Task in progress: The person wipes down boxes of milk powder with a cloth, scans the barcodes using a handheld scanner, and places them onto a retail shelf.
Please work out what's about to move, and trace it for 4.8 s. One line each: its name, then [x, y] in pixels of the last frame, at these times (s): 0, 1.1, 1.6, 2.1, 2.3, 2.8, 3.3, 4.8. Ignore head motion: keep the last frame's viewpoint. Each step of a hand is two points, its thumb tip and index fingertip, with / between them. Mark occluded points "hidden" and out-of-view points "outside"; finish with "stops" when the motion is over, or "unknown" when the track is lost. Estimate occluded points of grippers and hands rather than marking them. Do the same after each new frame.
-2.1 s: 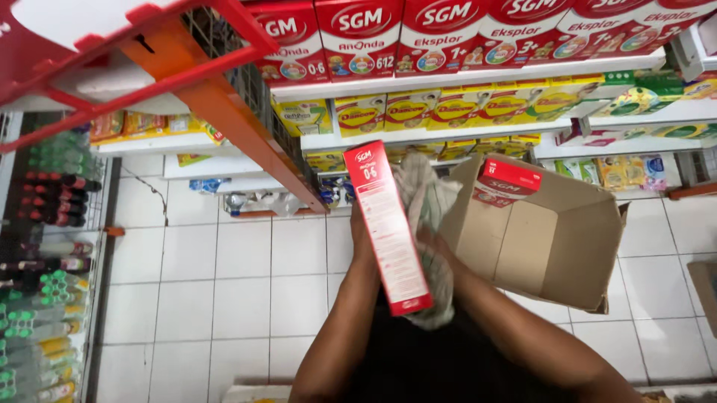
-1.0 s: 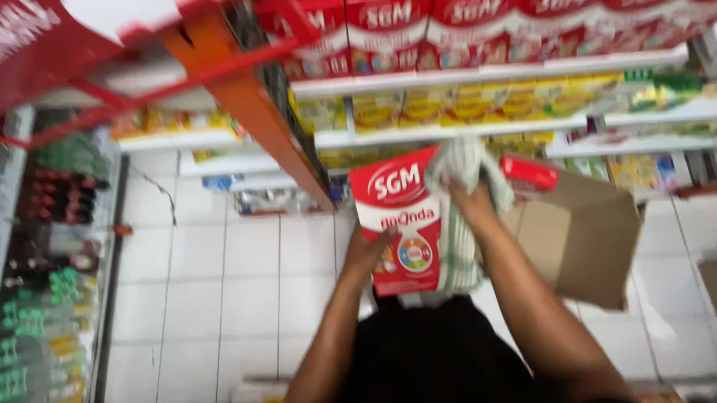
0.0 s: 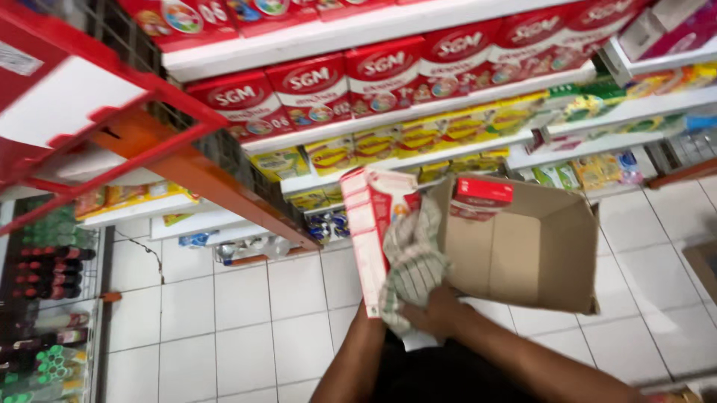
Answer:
red SGM Ananda milk powder box: [379, 237] [480, 190] [494, 228] [451, 238] [439, 245] [408, 254] [372, 256] [380, 292]
green and white checked cloth: [414, 260] [567, 206] [534, 185] [501, 208] [496, 195] [459, 212] [412, 225] [406, 207]
left hand: [398, 237]/[406, 216] [462, 217]/[452, 202] [463, 241]/[458, 216] [435, 259]/[412, 227] [429, 270]/[407, 241] [417, 275]/[394, 250] [392, 271]/[374, 246] [360, 260]/[383, 244]
right hand: [403, 290]/[397, 265] [536, 229]/[517, 214] [538, 187]/[518, 191] [494, 201]/[480, 189] [484, 202]/[478, 181] [444, 237]/[430, 209] [411, 248]/[404, 215] [370, 231]/[374, 216]

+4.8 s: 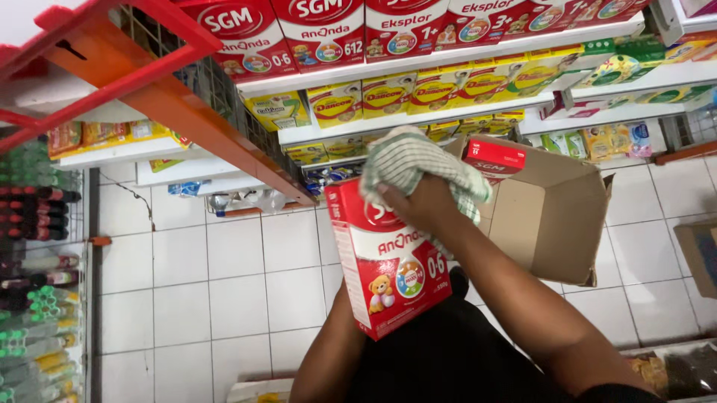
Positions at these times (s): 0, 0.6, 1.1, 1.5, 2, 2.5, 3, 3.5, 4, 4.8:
red SGM Ananda milk powder box: [388, 257] [391, 214] [374, 244] [390, 227] [435, 234] [408, 218] [462, 216] [524, 253] [516, 239] [479, 215]
green and white checked cloth: [423, 170] [460, 196] [414, 187] [447, 224] [492, 167] [521, 221] [610, 217] [674, 181] [664, 182] [598, 197]
left hand: [369, 223]/[394, 208] [346, 202]/[351, 190] [381, 208]/[398, 201] [340, 217]/[354, 205] [403, 222]/[415, 220] [431, 206]/[450, 206] [441, 202]/[458, 196] [509, 252]/[483, 215] [518, 249]/[488, 215] [480, 205]/[454, 195]
right hand: [384, 194]/[386, 178] [441, 208]/[435, 202] [388, 215]/[389, 208] [424, 230]/[417, 229] [473, 189]/[451, 202] [436, 259]/[434, 244] [516, 228]/[501, 228] [569, 211]/[552, 203] [545, 217]/[532, 203] [491, 206]/[482, 195]

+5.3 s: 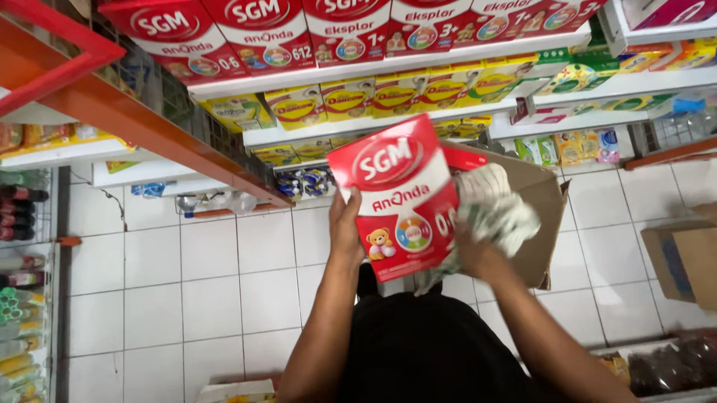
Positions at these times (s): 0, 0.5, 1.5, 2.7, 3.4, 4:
red SGM Ananda milk powder box: [398, 199] [405, 222] [420, 233] [505, 186] [540, 178] [573, 164]
green and white checked cloth: [491, 216] [439, 191] [547, 271] [643, 231] stops
left hand: [357, 191]/[361, 182] [368, 185]/[395, 181] [408, 211]/[423, 212] [495, 200]/[494, 186] [535, 198]/[526, 188] [559, 176]/[553, 168]
right hand: [472, 215]/[459, 224] [414, 193]/[390, 202] [499, 287]/[496, 283] outside [700, 87]/[704, 77] [715, 156]/[697, 133]

